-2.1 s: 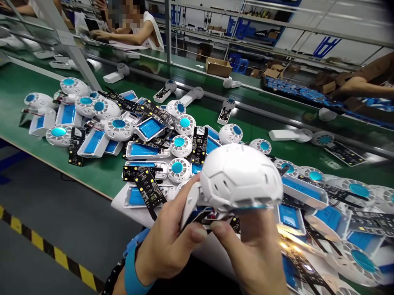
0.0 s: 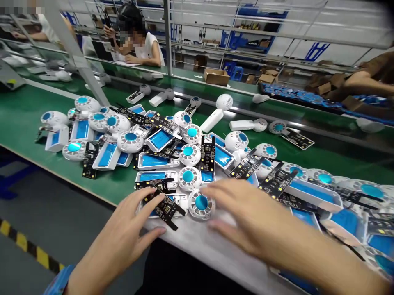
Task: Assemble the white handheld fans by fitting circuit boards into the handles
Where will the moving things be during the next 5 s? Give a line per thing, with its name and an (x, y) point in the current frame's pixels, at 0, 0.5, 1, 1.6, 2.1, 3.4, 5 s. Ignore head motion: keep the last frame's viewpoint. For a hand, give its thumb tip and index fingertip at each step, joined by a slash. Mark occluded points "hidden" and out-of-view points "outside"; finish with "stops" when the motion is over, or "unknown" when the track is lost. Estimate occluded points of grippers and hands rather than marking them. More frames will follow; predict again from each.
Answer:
white handheld fan with circuit board: (182, 205) (199, 215) (230, 258) (225, 212) (224, 202) (239, 222) (172, 203)
left hand: (162, 224)/(165, 196) (174, 225)/(169, 206) (209, 232)/(218, 284) (210, 205)/(220, 197) (213, 199)/(217, 190) (221, 270)/(219, 196) (171, 201)/(174, 188)
right hand: (208, 216)/(199, 192) (225, 233)/(205, 209) (251, 241)/(230, 207) (236, 214)/(240, 227) (236, 208)/(237, 227) (232, 272)/(222, 243) (185, 264)/(195, 199)

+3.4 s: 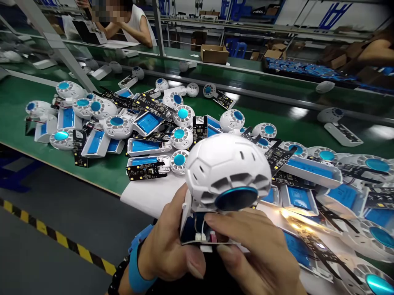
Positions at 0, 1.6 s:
white handheld fan with circuit board: (219, 197) (159, 185)
left hand: (196, 244)/(207, 175) (158, 183)/(163, 171)
right hand: (213, 245)/(203, 219) (173, 239)/(185, 181)

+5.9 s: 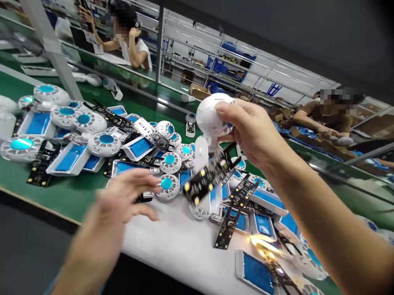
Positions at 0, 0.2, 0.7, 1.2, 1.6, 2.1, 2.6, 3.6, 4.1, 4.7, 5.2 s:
white handheld fan with circuit board: (211, 143) (216, 201) (218, 208) (212, 202) (217, 209) (222, 232) (216, 224) (193, 218) (180, 224) (262, 149) (250, 149)
left hand: (126, 191)/(148, 178) (200, 213)/(219, 213) (201, 208)/(216, 226) (194, 201)/(209, 220) (207, 245)/(213, 214) (209, 270)/(213, 217) (206, 251)/(205, 201) (196, 225)/(196, 218) (186, 230)/(182, 220) (190, 223)/(192, 215) (197, 223)/(197, 228)
right hand: (212, 107)/(204, 114) (233, 182)/(223, 154) (224, 219)/(224, 228) (217, 210)/(220, 223) (206, 256)/(203, 231) (205, 267)/(188, 265) (204, 249)/(200, 244) (206, 218)/(189, 195) (200, 231)/(199, 181) (272, 149)/(269, 165) (204, 151)/(209, 144)

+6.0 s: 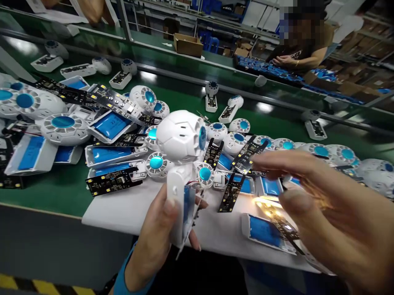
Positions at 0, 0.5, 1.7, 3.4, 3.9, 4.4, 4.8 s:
white handheld fan with circuit board: (182, 168) (204, 179) (199, 192) (154, 193) (215, 164) (259, 113) (259, 113)
left hand: (179, 195)/(194, 186) (186, 185)/(203, 195) (193, 233)/(202, 185) (163, 195)/(169, 194) (159, 205)/(174, 179) (191, 202)/(192, 197) (202, 202)/(203, 204)
right hand: (267, 193)/(247, 164) (216, 189)/(220, 203) (194, 235)/(192, 224) (165, 230)/(156, 191) (244, 203)/(214, 198) (266, 110)/(263, 115) (265, 164)/(267, 153)

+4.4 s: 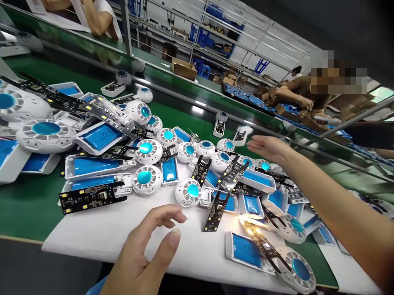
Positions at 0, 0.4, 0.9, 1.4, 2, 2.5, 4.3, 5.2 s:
white handheld fan with circuit board: (254, 178) (257, 177) (200, 208) (192, 211) (183, 204) (192, 221) (196, 207) (155, 230)
left hand: (179, 221)/(179, 215) (188, 221)/(189, 223) (193, 232)/(189, 196) unknown
right hand: (247, 134)/(245, 138) (247, 183)/(248, 172) (230, 248)/(214, 209) (208, 209)/(201, 223) (193, 210)/(191, 226) (180, 279)/(166, 268) unknown

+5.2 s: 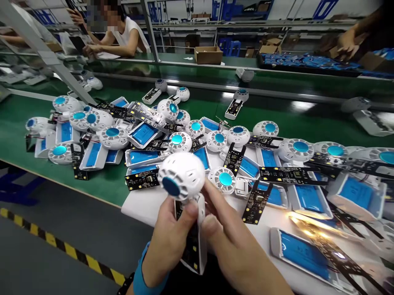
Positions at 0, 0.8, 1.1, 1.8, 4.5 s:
white handheld fan with circuit board: (187, 205) (182, 189) (181, 192) (185, 191) (224, 94)
left hand: (197, 194)/(197, 182) (175, 180)/(189, 177) (183, 181)/(191, 178) (185, 188)/(197, 192) (228, 244)/(238, 209)
right hand: (196, 214)/(194, 174) (185, 234)/(186, 203) (182, 234)/(178, 205) (197, 230)/(202, 201) (281, 216)/(259, 154)

